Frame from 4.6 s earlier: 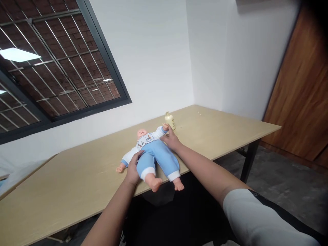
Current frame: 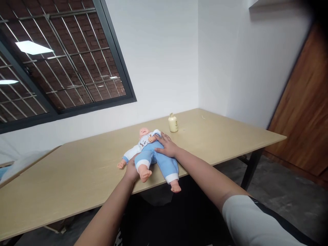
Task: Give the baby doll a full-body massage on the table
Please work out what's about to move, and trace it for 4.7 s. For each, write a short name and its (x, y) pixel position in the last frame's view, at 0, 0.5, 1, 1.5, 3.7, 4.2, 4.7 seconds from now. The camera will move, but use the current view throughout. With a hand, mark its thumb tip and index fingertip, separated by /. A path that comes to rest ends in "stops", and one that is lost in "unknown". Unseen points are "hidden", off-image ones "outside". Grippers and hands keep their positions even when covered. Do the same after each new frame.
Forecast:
baby doll in blue overalls: (151, 150) (153, 149) (151, 149) (153, 149) (149, 157) stops
right hand: (156, 150)/(156, 135) (168, 135)/(169, 127) (158, 146)/(158, 133) (173, 150)/(174, 137) (165, 178)/(152, 171) (161, 179)/(152, 171) (157, 159)/(152, 149)

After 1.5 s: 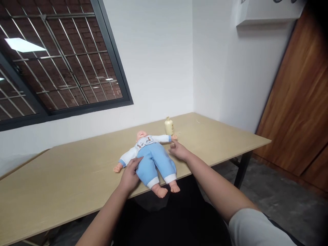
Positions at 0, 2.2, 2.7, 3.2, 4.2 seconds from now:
baby doll in blue overalls: (150, 152) (146, 160) stops
right hand: (169, 153)/(170, 140) (162, 181)/(149, 174) (158, 181)/(149, 174) (153, 161)/(149, 152) (160, 168)/(152, 161)

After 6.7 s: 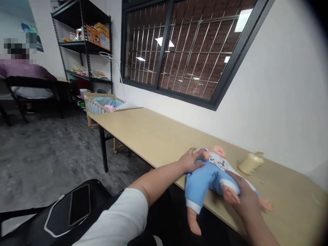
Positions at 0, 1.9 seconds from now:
left hand: (206, 165)/(204, 149) (201, 159)/(190, 144)
right hand: (225, 185)/(226, 171) (223, 212)/(211, 195)

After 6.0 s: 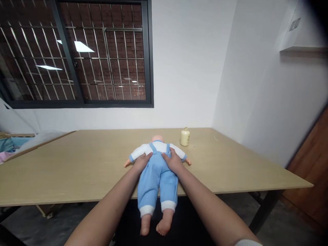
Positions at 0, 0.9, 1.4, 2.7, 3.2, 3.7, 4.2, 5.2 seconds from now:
right hand: (163, 153)/(170, 147) (163, 152)/(162, 152) (162, 152)/(162, 153) (162, 152)/(162, 154) (160, 152)/(161, 152) (159, 152)/(161, 151) (160, 152)/(161, 149) (165, 158)/(168, 151)

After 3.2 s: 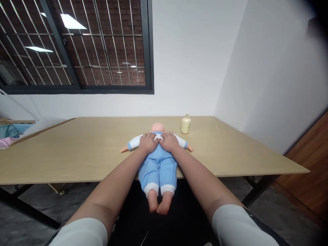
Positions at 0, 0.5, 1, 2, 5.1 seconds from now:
baby doll in blue overalls: (158, 154) (158, 154) (158, 154) (156, 151) (186, 210)
left hand: (157, 138)/(156, 137) (157, 138)/(155, 135) (157, 138)/(155, 135) (149, 141)/(148, 147) (165, 219)/(168, 192)
right hand: (160, 139)/(161, 138) (159, 138)/(161, 138) (159, 138)/(161, 136) (165, 144)/(168, 138) unknown

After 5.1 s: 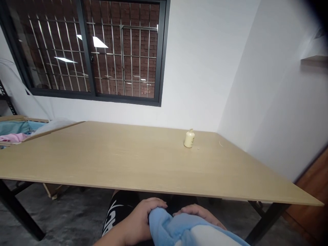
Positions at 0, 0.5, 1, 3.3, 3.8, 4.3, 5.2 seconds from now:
baby doll in blue overalls: (187, 230) (189, 233) (190, 233) (177, 226) (175, 204) (173, 182) (167, 165)
left hand: (164, 238)/(169, 208) (160, 234)/(165, 205) (159, 229)/(162, 201) (152, 223)/(157, 199) unknown

